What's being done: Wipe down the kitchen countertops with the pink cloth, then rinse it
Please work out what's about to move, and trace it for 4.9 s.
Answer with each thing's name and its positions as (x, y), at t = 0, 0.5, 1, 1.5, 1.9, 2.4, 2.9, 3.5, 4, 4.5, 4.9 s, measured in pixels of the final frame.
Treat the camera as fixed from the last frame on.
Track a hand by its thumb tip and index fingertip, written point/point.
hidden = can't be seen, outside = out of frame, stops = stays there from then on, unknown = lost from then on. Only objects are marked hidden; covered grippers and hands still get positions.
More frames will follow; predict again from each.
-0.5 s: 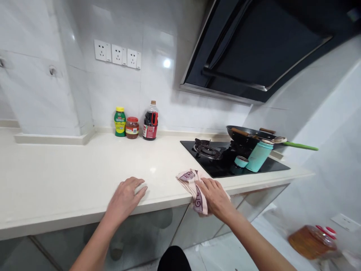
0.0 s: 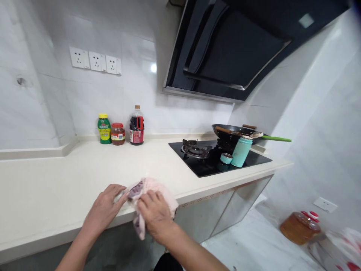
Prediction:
pink cloth with purple pattern: (150, 200) (161, 199) (217, 184) (225, 180) (201, 188) (136, 205) (171, 196) (228, 180) (214, 183) (181, 195) (143, 206)
right hand: (136, 210)/(138, 207) (167, 206)/(162, 195) (222, 186)/(221, 180) (233, 185)/(228, 177) (204, 190)/(201, 186) (125, 211)/(126, 208) (183, 202)/(178, 188) (242, 181)/(234, 173) (228, 189)/(219, 180) (191, 199)/(185, 190) (146, 211)/(144, 206)

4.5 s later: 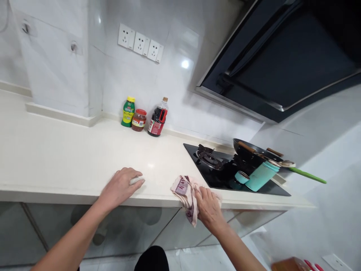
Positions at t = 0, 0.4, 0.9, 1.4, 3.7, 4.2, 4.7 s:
pink cloth with purple pattern: (189, 196) (152, 194) (145, 202) (144, 196) (33, 185) (36, 190) (37, 188)
left hand: (143, 180)/(143, 177) (143, 178)/(143, 177) (142, 183)/(141, 174) (163, 216)/(163, 195) (48, 201)/(49, 180) (44, 205)/(49, 182) (44, 201)/(49, 180)
right hand: (198, 204)/(194, 193) (153, 200)/(153, 195) (151, 218)/(151, 188) (184, 178)/(181, 176) unknown

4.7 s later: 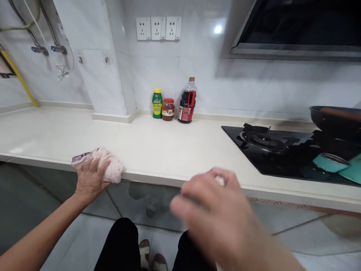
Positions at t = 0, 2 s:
pink cloth with purple pattern: (102, 165) (112, 170)
right hand: (201, 187)/(187, 187) (231, 166)/(230, 164)

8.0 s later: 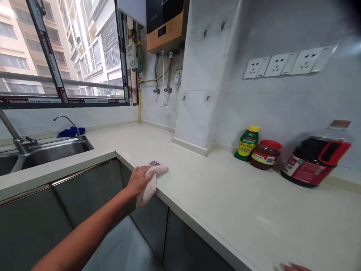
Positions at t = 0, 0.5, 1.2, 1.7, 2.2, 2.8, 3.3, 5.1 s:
pink cloth with purple pattern: (149, 181) (193, 189) outside (224, 224) outside outside hidden hidden
left hand: (153, 173)/(155, 170) (209, 185)/(206, 180) (311, 269)/(314, 255) (214, 188)/(211, 185) (218, 199)/(212, 192) (215, 198)/(210, 190) (214, 196)/(209, 189) (270, 231)/(270, 226)

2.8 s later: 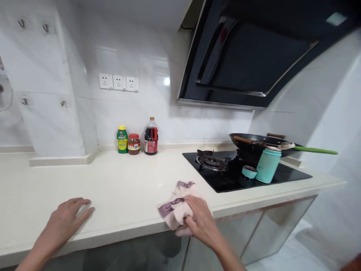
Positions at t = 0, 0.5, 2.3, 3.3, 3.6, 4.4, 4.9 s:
pink cloth with purple pattern: (178, 208) (202, 200) (227, 182) (256, 240) (233, 213) (194, 182) (182, 172)
left hand: (90, 208)/(89, 204) (90, 207)/(88, 203) (129, 202)/(131, 198) (129, 202)/(131, 197) (130, 203)/(131, 197) (147, 203)/(150, 196) (150, 207)/(155, 196)
right hand: (191, 217)/(184, 207) (214, 205)/(210, 203) (228, 179)/(232, 176) (255, 223)/(248, 224) (240, 184)/(235, 188) unknown

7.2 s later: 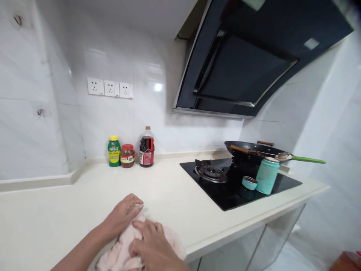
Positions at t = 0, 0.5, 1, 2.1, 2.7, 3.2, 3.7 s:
pink cloth with purple pattern: (138, 247) (207, 217) (233, 198) (184, 171) (142, 185) (185, 182) (197, 218)
left hand: (142, 204)/(145, 207) (144, 210)/(145, 215) (145, 212)/(145, 217) (145, 228)/(147, 226) (146, 222)/(147, 223) (145, 219)/(147, 222) (144, 213)/(147, 213)
right hand: outside/(131, 262) (219, 221)/(219, 218) (231, 197)/(231, 188) (179, 170)/(184, 162) (140, 188)/(141, 176) (185, 186)/(184, 178) (194, 228)/(193, 205)

